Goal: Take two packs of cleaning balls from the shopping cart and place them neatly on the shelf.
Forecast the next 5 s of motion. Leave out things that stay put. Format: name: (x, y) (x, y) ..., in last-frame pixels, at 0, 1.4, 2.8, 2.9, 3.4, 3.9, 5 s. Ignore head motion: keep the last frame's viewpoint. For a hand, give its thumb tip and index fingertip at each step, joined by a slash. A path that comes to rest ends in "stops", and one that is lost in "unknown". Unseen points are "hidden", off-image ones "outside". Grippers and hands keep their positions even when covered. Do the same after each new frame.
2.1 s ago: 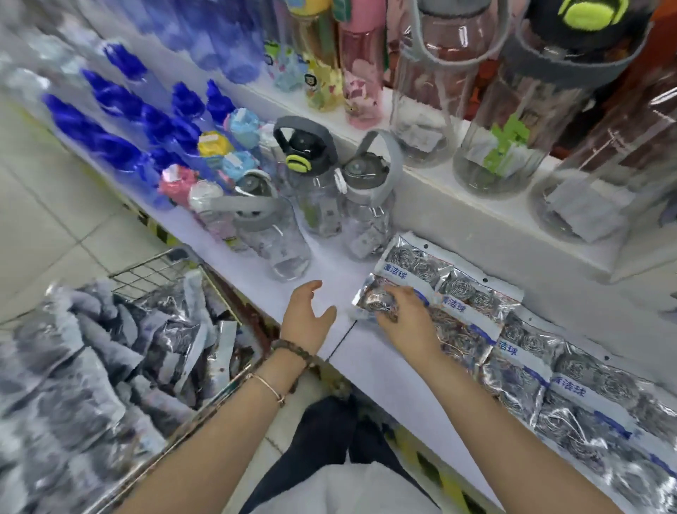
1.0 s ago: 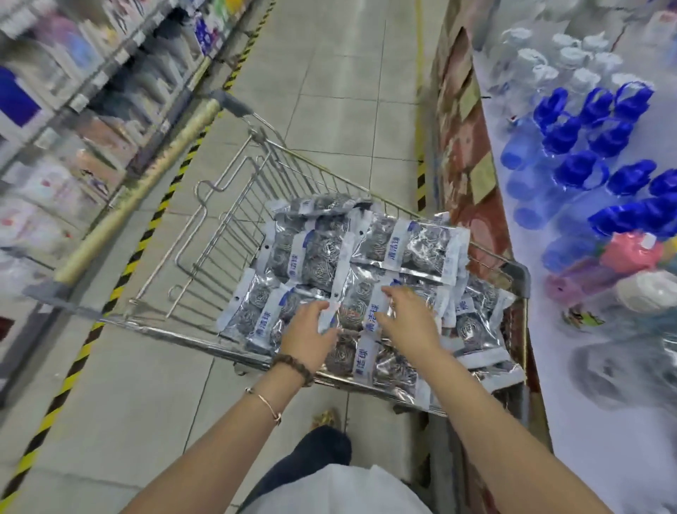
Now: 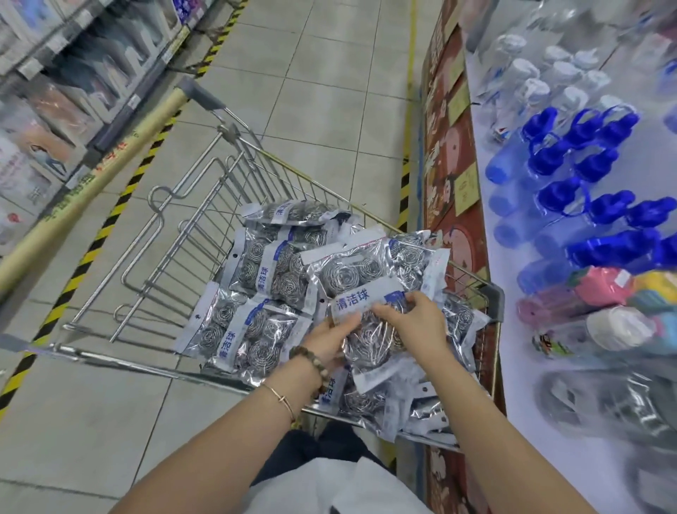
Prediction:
silver pack of cleaning balls: (360, 302) (319, 293) outside outside outside outside outside
silver pack of cleaning balls: hidden (400, 269) outside outside outside outside outside
left hand: (372, 313)/(360, 318) (328, 299)/(321, 291) outside outside outside outside outside
right hand: (371, 303)/(398, 295) (396, 276)/(418, 261) outside outside outside outside outside

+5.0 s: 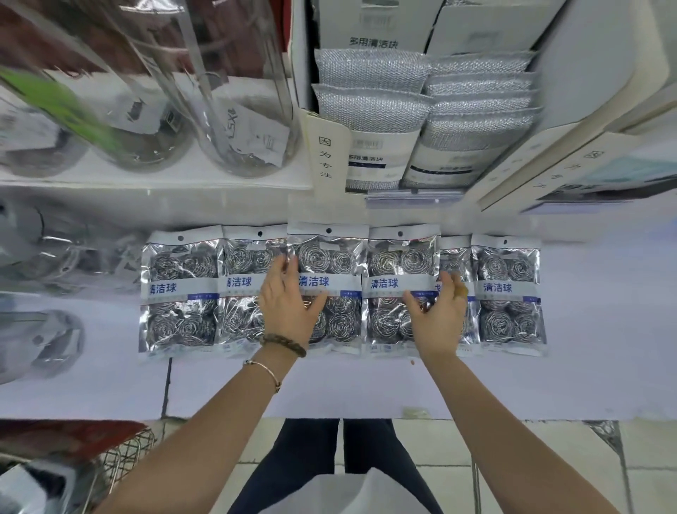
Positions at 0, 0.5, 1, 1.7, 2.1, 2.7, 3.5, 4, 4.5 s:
left hand: (327, 288)/(292, 256) (348, 317)/(328, 268) (329, 309)/(317, 272) (159, 457)/(113, 442) outside outside outside outside outside
right hand: (405, 292)/(440, 272) (384, 307)/(406, 272) (383, 301)/(390, 267) (203, 372)/(184, 335) outside outside outside outside outside

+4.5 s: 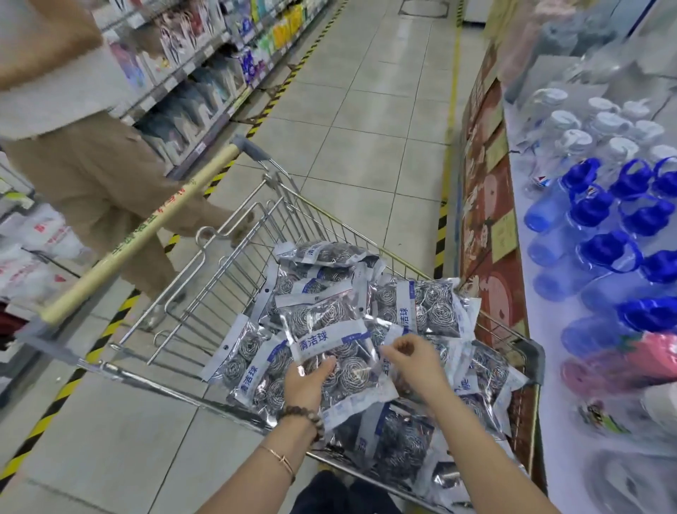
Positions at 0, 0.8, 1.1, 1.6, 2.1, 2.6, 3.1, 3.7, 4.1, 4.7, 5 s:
silver pack of cleaning balls: (333, 350) (342, 353) (367, 340) (402, 354) (487, 468) outside outside outside outside hidden outside
silver pack of cleaning balls: (418, 355) (417, 364) (451, 360) (491, 412) outside outside hidden hidden hidden hidden hidden
left hand: (336, 357)/(302, 354) (346, 359)/(317, 350) (368, 349)/(339, 330) (406, 361)/(376, 329) (502, 493)/(473, 426) outside outside unknown
right hand: (376, 347)/(389, 350) (417, 375)/(443, 375) (450, 373)/(476, 372) (491, 436)/(514, 444) outside outside unknown

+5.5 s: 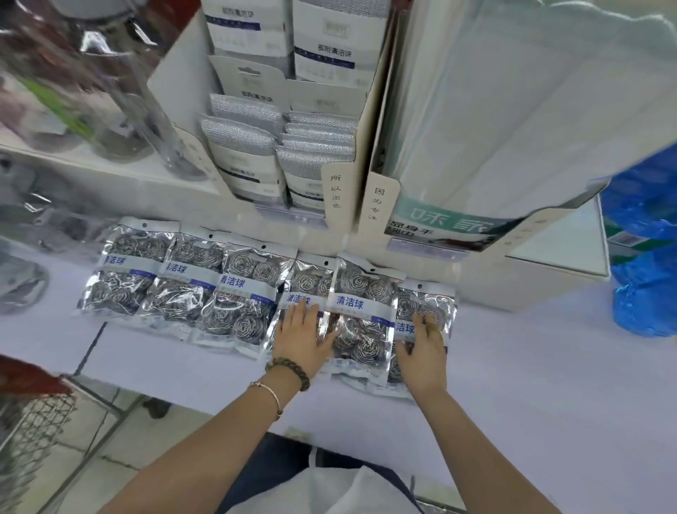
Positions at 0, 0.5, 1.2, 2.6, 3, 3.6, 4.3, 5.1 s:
left hand: (336, 328)/(317, 299) (328, 342)/(308, 310) (108, 428)/(95, 401) outside outside outside outside outside
right hand: (400, 339)/(414, 311) (358, 355)/(374, 316) (157, 381)/(155, 341) outside outside outside outside outside

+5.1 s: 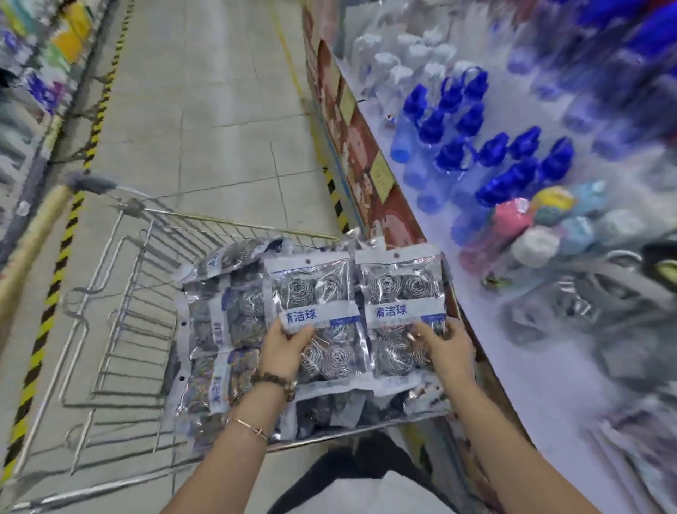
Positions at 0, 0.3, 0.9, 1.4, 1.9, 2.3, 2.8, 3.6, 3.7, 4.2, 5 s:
silver pack of cleaning balls: (317, 318) (388, 339) (512, 418) (651, 483) outside outside outside outside stops
silver pack of cleaning balls: (402, 313) (475, 361) (614, 509) outside outside outside outside outside stops
left hand: (312, 322)/(305, 320) (384, 338)/(373, 335) (521, 419)/(500, 396) (660, 486)/(640, 459) outside outside outside outside outside outside (444, 397)/(436, 369)
right hand: (414, 318)/(431, 316) (484, 370)/(497, 381) outside outside outside outside outside outside outside outside (504, 407)/(500, 375)

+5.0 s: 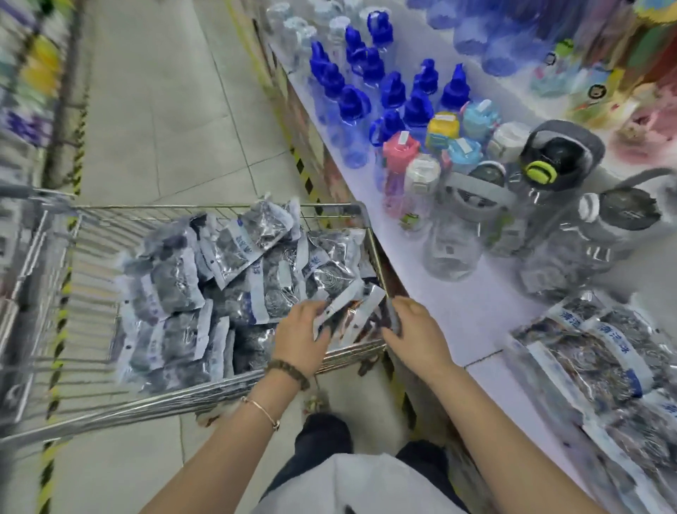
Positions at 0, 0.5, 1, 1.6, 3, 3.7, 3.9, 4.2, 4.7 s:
silver pack of cleaning balls: (164, 341) (164, 341) (164, 341) (170, 344) (186, 309) (323, 344) (384, 399) (513, 497) outside
silver pack of cleaning balls: (161, 286) (161, 286) (161, 286) (161, 287) (262, 280) (422, 401) (505, 481) outside outside
left hand: (326, 325)/(323, 302) (216, 315)/(214, 295) (188, 333)/(149, 340) (150, 337)/(158, 368) (180, 308)/(179, 304) (319, 339)/(317, 333) (385, 392)/(383, 386) (503, 491)/(504, 475) outside
right hand: (384, 327)/(387, 301) (265, 294)/(272, 275) (202, 287)/(202, 268) (172, 289)/(171, 257) (250, 294)/(292, 281) (413, 427)/(427, 422) outside/(509, 511) outside outside

